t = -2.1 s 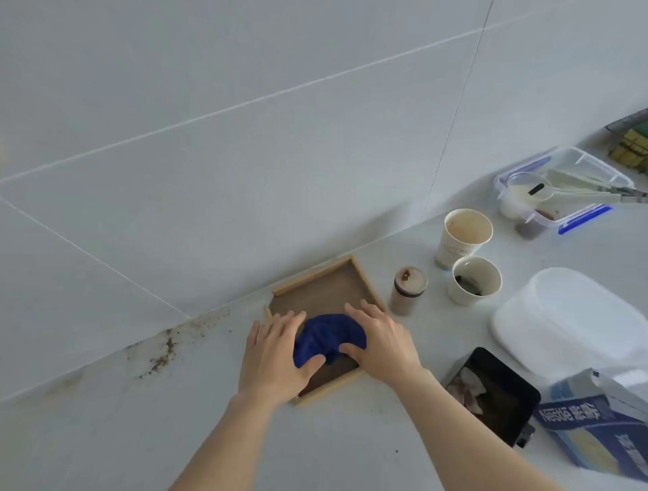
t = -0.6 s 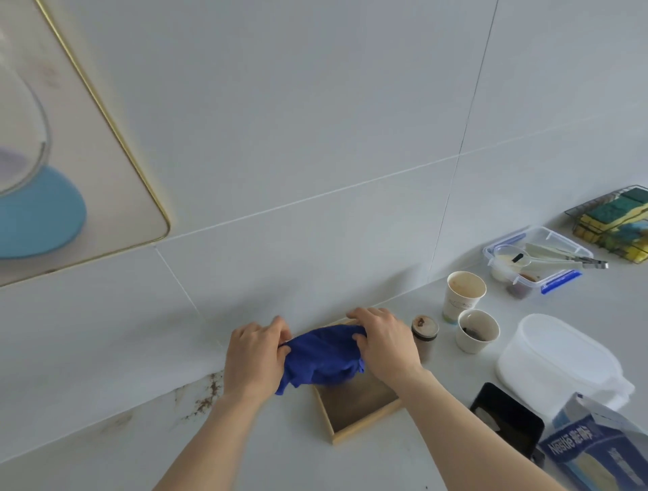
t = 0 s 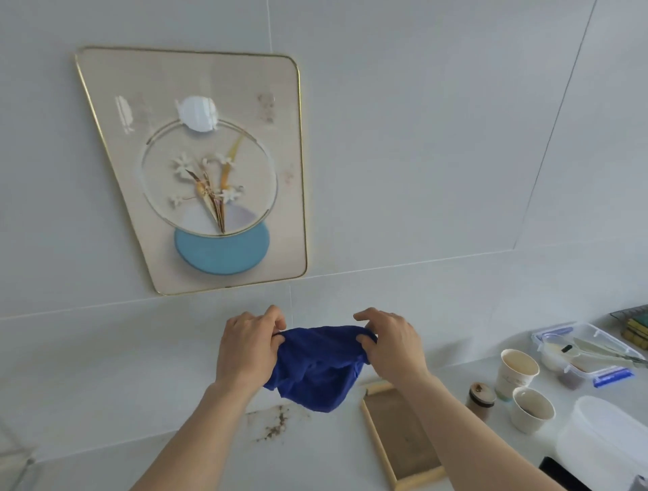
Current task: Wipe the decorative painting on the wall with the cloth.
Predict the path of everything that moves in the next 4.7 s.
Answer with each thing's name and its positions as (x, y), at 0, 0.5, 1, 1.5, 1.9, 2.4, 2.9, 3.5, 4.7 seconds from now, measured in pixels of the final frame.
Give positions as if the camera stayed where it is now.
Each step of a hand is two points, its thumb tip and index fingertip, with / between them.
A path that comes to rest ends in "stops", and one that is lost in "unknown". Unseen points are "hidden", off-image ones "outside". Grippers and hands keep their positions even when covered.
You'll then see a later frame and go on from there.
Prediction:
blue cloth: (318, 365) (249, 349) (265, 313) (296, 286) (306, 235) (294, 155) (288, 150) (292, 157) (288, 109)
left hand: (273, 329)/(277, 326) (239, 296)/(246, 269) (254, 257)/(264, 257) (288, 271)/(296, 266) (249, 242)/(244, 219) (254, 182)/(240, 149) (251, 176)/(233, 139) stops
right hand: (364, 333)/(356, 315) (273, 296)/(280, 275) (286, 253)/(286, 257) (311, 243)/(282, 261) (318, 234)/(311, 226) (306, 179)/(298, 137) (260, 165)/(275, 136) (280, 167)/(276, 152) (292, 114)/(290, 91)

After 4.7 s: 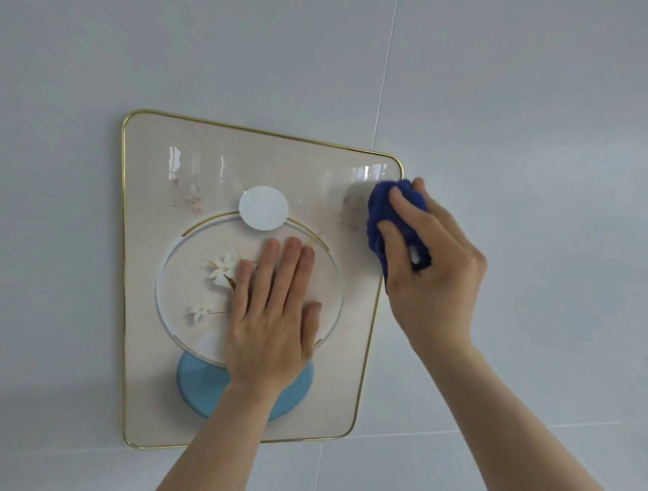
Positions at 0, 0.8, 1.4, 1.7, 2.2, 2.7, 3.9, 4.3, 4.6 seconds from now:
blue cloth: (395, 225) (370, 239) (390, 274) (411, 332) (350, 265) (205, 164) (197, 209) (203, 212) (209, 216)
left hand: (309, 296)/(298, 247) (307, 295)/(297, 246) (308, 295)/(298, 246) (312, 304)/(300, 248) (175, 253)/(127, 176) (147, 230)/(122, 171) (145, 236)/(122, 175) (155, 237)/(126, 175) (156, 238)/(127, 176)
right hand: (394, 228)/(398, 200) (342, 245)/(334, 222) (370, 278)/(357, 264) (410, 314)/(398, 304) (362, 220)/(356, 197) (175, 167)/(174, 131) (163, 223)/(152, 190) (168, 225)/(155, 194) (172, 227)/(162, 200)

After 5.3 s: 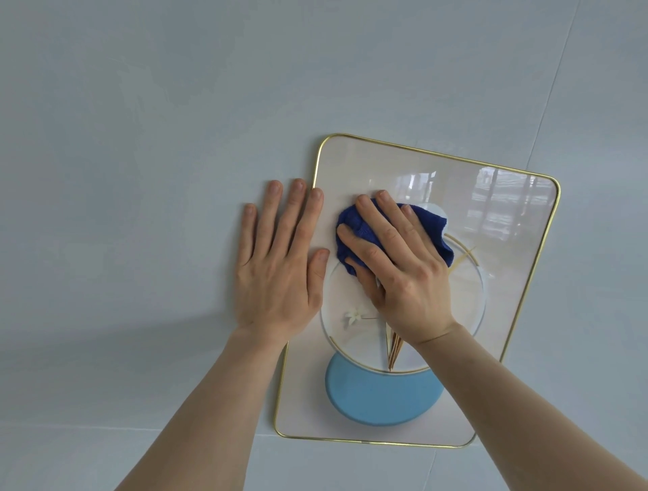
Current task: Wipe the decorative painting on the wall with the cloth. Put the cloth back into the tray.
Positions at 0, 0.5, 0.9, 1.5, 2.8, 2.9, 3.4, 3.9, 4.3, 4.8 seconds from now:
blue cloth: (392, 238) (405, 248) (417, 258) (408, 257) (471, 476) (477, 485) outside outside outside outside
left hand: (316, 242)/(307, 189) (317, 243)/(307, 190) (318, 242)/(305, 191) (324, 256)/(310, 195) (403, 408)/(368, 414) (404, 446)/(366, 443) (391, 450)/(387, 446) (484, 476)/(459, 456) outside outside
right hand: (356, 245)/(351, 221) (374, 256)/(366, 230) (387, 268)/(379, 242) (410, 282)/(390, 254) (523, 453)/(540, 460) (526, 459)/(516, 431) outside/(563, 484) outside outside outside

